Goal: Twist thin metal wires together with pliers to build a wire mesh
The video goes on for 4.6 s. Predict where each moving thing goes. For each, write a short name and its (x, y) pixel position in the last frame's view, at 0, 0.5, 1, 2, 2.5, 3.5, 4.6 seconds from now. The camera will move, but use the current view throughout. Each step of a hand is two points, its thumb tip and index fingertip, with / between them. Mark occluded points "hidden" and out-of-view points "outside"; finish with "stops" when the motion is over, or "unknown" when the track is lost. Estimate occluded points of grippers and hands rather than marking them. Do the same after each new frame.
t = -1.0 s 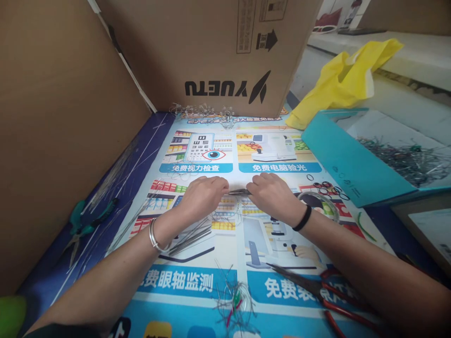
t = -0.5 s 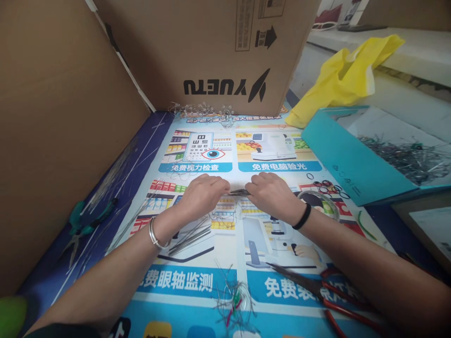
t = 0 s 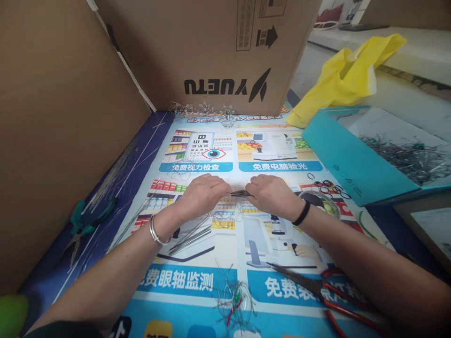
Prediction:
yellow-handled needle-nose pliers: (246, 193) (246, 195) (245, 193) (246, 191) (246, 190) (244, 191) (255, 183)
left hand: (222, 189)/(226, 195) (221, 191)/(226, 196) (223, 189)/(227, 192) (223, 186)/(224, 190) (224, 187)/(225, 190) (228, 189)/(226, 191) (226, 180)/(224, 181)
right hand: (248, 193)/(252, 194) (247, 196)/(251, 195) (247, 194)/(253, 194) (248, 193)/(253, 192) (250, 191)/(254, 192) (250, 192)/(252, 193) (250, 188)/(257, 182)

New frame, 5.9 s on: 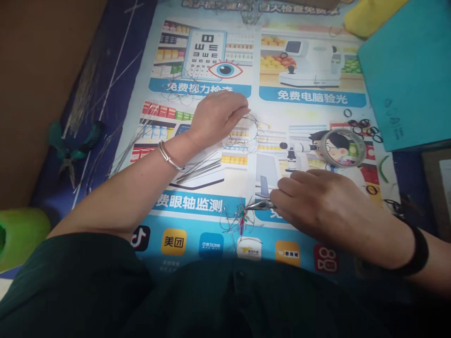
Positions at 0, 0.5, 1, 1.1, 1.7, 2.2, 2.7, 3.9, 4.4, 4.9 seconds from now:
yellow-handled needle-nose pliers: (268, 205) (279, 199) (281, 162) (281, 154) (284, 128) (272, 158) (268, 173) (284, 111) (305, 91) (301, 99)
thin wire mesh piece: (242, 131) (243, 130) (242, 130) (243, 127) (251, 130) (246, 129) (246, 129) (254, 127) (260, 125) (260, 125)
short bent wire piece: (243, 210) (248, 203) (250, 161) (251, 150) (257, 118) hidden hidden hidden hidden hidden
left hand: (248, 110)/(244, 114) (246, 109)/(247, 111) (249, 110)/(250, 104) (249, 110)/(251, 104) (258, 110)/(257, 114) (254, 107)/(252, 115) (255, 108)/(255, 115) (259, 124)/(273, 133) (266, 109)/(269, 108) (268, 111)/(262, 117)
right hand: (282, 199)/(288, 209) (276, 203)/(288, 204) (274, 170)/(290, 171) (274, 161)/(291, 163) (272, 134)/(287, 143) (267, 164)/(277, 164) (264, 180)/(275, 179) (272, 124)/(265, 131) (282, 99)/(281, 107) (275, 111)/(274, 117)

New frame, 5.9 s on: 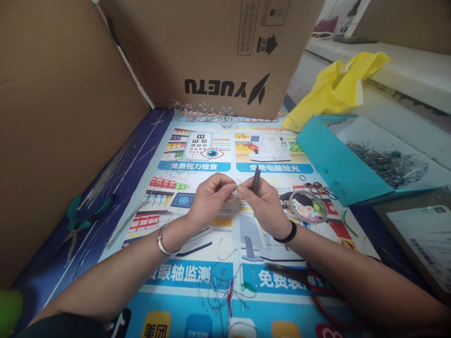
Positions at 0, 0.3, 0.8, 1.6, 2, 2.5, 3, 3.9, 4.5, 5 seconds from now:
yellow-handled needle-nose pliers: (256, 182) (257, 182) (253, 185) (246, 197) (240, 209) (256, 202) (245, 208) (246, 207) (245, 210) (243, 213)
left hand: (236, 185)/(233, 188) (238, 185)/(234, 188) (237, 186)/(241, 180) (222, 175)/(225, 180) (227, 182)/(229, 183) (230, 185)/(233, 184) (228, 186)/(232, 185) (230, 191)/(234, 187) (231, 191)/(236, 189) (233, 190)/(234, 191)
right hand: (239, 188)/(243, 191) (240, 188)/(243, 191) (239, 189)/(242, 192) (240, 195)/(236, 213) (237, 209)/(239, 234) (247, 207)/(261, 215) (243, 209)/(251, 235) (244, 209)/(250, 234) (237, 215)/(250, 239) (234, 218)/(246, 242)

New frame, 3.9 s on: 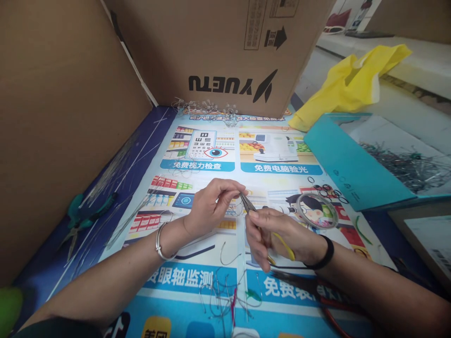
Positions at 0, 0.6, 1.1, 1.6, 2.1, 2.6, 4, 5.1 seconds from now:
yellow-handled needle-nose pliers: (252, 210) (250, 213) (248, 216) (248, 218) (250, 217) (250, 217) (248, 218) (244, 223)
right hand: (250, 213)/(257, 239) (243, 218)/(256, 245) (239, 221)/(252, 247) (239, 224)/(254, 255) (244, 222)/(254, 251) (244, 222)/(255, 251) (242, 224)/(260, 247) (240, 227)/(250, 250)

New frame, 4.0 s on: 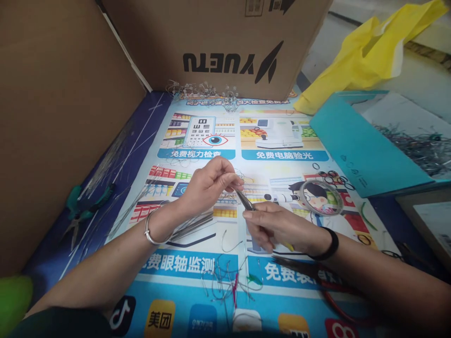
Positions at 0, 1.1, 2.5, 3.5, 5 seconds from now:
left hand: (238, 173)/(232, 176) (242, 178)/(237, 182) (242, 180)/(238, 184) (241, 181)/(244, 185) (241, 183)/(241, 193)
right hand: (243, 213)/(261, 235) (241, 216)/(251, 238) (242, 217)/(257, 241) (244, 215)/(255, 233) (241, 218)/(256, 229)

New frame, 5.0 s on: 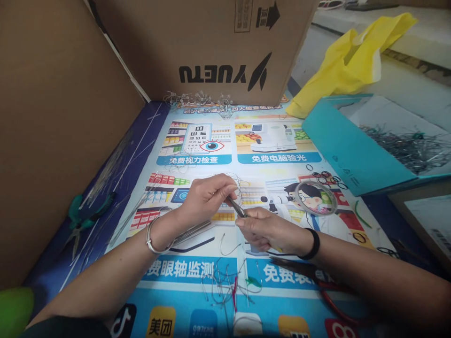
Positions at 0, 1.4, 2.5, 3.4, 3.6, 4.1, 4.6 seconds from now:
yellow-handled needle-nose pliers: (241, 213) (259, 190) (260, 188) (248, 178) (247, 180) stops
left hand: (235, 186)/(237, 196) (237, 184)/(237, 189) (230, 178)/(224, 174) (229, 175)/(231, 181) (229, 174)/(230, 182) (228, 175)/(232, 183) (229, 175)/(228, 186)
right hand: (237, 221)/(252, 231) (249, 195)/(262, 203) (252, 191)/(259, 200) (248, 181)/(252, 181) stops

